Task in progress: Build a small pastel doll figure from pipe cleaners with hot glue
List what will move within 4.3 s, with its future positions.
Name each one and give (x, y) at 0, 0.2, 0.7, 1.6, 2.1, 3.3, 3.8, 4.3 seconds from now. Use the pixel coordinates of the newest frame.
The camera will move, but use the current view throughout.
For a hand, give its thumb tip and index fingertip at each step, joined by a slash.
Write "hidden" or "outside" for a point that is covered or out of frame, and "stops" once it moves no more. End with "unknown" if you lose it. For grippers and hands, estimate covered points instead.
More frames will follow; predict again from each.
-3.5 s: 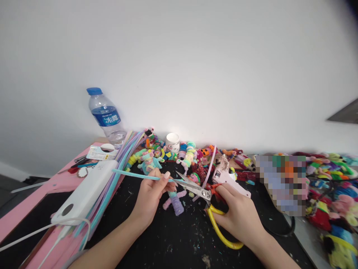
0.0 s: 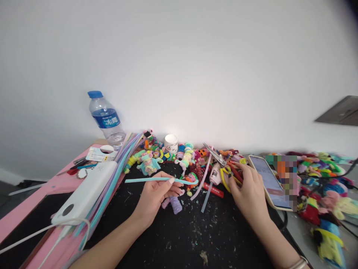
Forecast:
light blue pipe cleaner: (161, 179) (156, 182) (155, 177) (163, 183) (163, 183) (168, 179) (172, 184) (172, 188)
scissors with yellow and red handles: (226, 166) (226, 167) (233, 181) (208, 203) (209, 203) (234, 167) stops
left hand: (174, 179)/(173, 182) (172, 177)/(168, 182) (166, 173)/(164, 172) (175, 181)/(168, 183) (176, 181)/(169, 184) (176, 180)/(177, 192) (179, 184)/(179, 196) (185, 189)/(185, 198)
right hand: (231, 176)/(232, 165) (229, 177)/(231, 165) (228, 184)/(235, 181) (206, 208)/(215, 209) (206, 208)/(216, 210) (235, 173)/(239, 166) (243, 174)/(243, 170) (211, 201)/(210, 194)

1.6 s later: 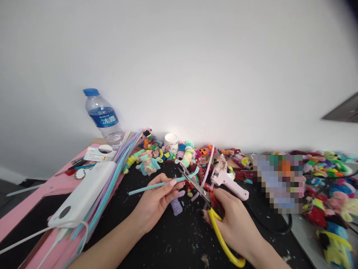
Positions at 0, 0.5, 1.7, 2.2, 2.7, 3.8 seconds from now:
light blue pipe cleaner: (162, 185) (162, 185) (168, 180) (172, 185) (172, 189) (222, 225)
scissors with yellow and red handles: (210, 205) (210, 205) (236, 167) (236, 168) stops
left hand: (175, 182)/(167, 184) (176, 183)/(168, 186) (176, 181)/(178, 194) (179, 185)/(179, 198) (185, 191)/(185, 200) (183, 202)/(188, 207)
right hand: (207, 209)/(217, 212) (207, 210)/(217, 212) (238, 174)/(241, 166) (245, 174)/(246, 170) (213, 203)/(211, 196) (203, 210)/(210, 225)

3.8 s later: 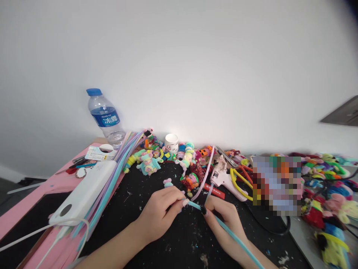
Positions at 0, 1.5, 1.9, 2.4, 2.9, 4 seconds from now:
light blue pipe cleaner: (222, 224) (220, 236) (217, 237) (226, 237) (226, 239) (229, 237)
left hand: (183, 201)/(188, 207) (188, 210)/(196, 211) (189, 212)/(191, 220) (192, 207)/(189, 222) (192, 210)/(189, 226) (191, 209)/(195, 221)
right hand: (203, 210)/(210, 224) (201, 214)/(196, 218) (200, 214)/(198, 223) (198, 216)/(201, 228) (196, 216)/(202, 233) (202, 211)/(203, 226)

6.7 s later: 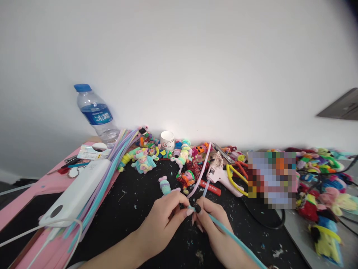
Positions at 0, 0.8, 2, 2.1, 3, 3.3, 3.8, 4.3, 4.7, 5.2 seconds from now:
light blue pipe cleaner: (228, 233) (226, 207) (226, 207) (225, 207) (218, 199) (223, 201) (211, 197) (197, 208) (194, 215) (193, 207)
left hand: (189, 209)/(189, 212) (194, 219)/(191, 213) (190, 206)/(191, 215) (189, 206)/(189, 218) (192, 216)/(184, 229) (192, 213)/(189, 205) (180, 198)/(181, 204) (187, 197)/(188, 207) (184, 214)/(184, 228) (185, 209)/(188, 225)
right hand: (196, 204)/(200, 225) (197, 202)/(198, 220) (199, 202)/(198, 219) (198, 203)/(197, 221) (196, 206)/(199, 225) (200, 199)/(197, 215) (209, 193)/(208, 211) (196, 206)/(194, 222) (207, 200)/(210, 217) (211, 196)/(214, 214)

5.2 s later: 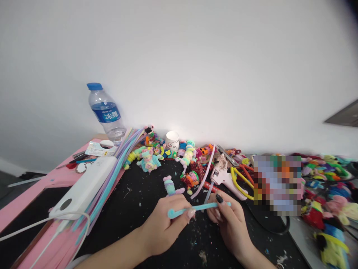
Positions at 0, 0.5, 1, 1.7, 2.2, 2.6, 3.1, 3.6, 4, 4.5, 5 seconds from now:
light blue pipe cleaner: (199, 208) (206, 213) (215, 210) (222, 194) (209, 196) (208, 197) (207, 199) (208, 204) (218, 193) (204, 209) (202, 203)
small purple, pink and blue pipe cleaner doll: (171, 188) (171, 188) (171, 188) (180, 199) (190, 209) (188, 206) (187, 206) (187, 206) (179, 196) (173, 186) (173, 186)
left hand: (191, 209)/(194, 225) (196, 211)/(196, 230) (190, 200)/(188, 213) (181, 193)/(183, 182) (193, 207)/(185, 177) (191, 203)/(187, 182) (189, 200)/(190, 183) (189, 200)/(190, 182) (180, 188)/(179, 171) (192, 203)/(192, 201) (193, 203)/(195, 210)
right hand: (217, 198)/(219, 215) (199, 208)/(203, 226) (209, 203)/(214, 223) (218, 188)/(218, 204) (204, 194)/(203, 205) (202, 193)/(202, 205) (201, 195)/(201, 209) (200, 200)/(201, 214) (212, 189)/(209, 200) (201, 206)/(199, 219) (208, 197)/(209, 216)

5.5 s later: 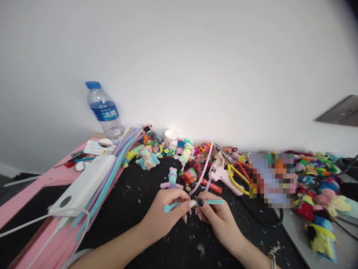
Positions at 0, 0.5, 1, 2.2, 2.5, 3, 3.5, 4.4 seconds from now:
light blue pipe cleaner: (194, 203) (175, 178) (175, 176) (173, 179) (173, 178) (172, 180) (168, 185) (183, 201)
scissors with yellow and red handles: (233, 166) (232, 164) (247, 163) (200, 200) (200, 200) (201, 200) (213, 187) (230, 166)
left hand: (194, 201)/(192, 211) (176, 178)/(177, 181) (174, 175)/(177, 182) (174, 178)/(175, 189) (172, 178)/(174, 189) (174, 179)/(176, 190) (175, 180)/(178, 190) (189, 199)/(192, 205)
right hand: (200, 200)/(200, 214) (231, 175)/(230, 165) (248, 174)/(254, 170) (201, 210)/(206, 208) (204, 210)/(207, 208) (204, 210)/(209, 209) (209, 190)/(218, 195) (204, 196)/(204, 205)

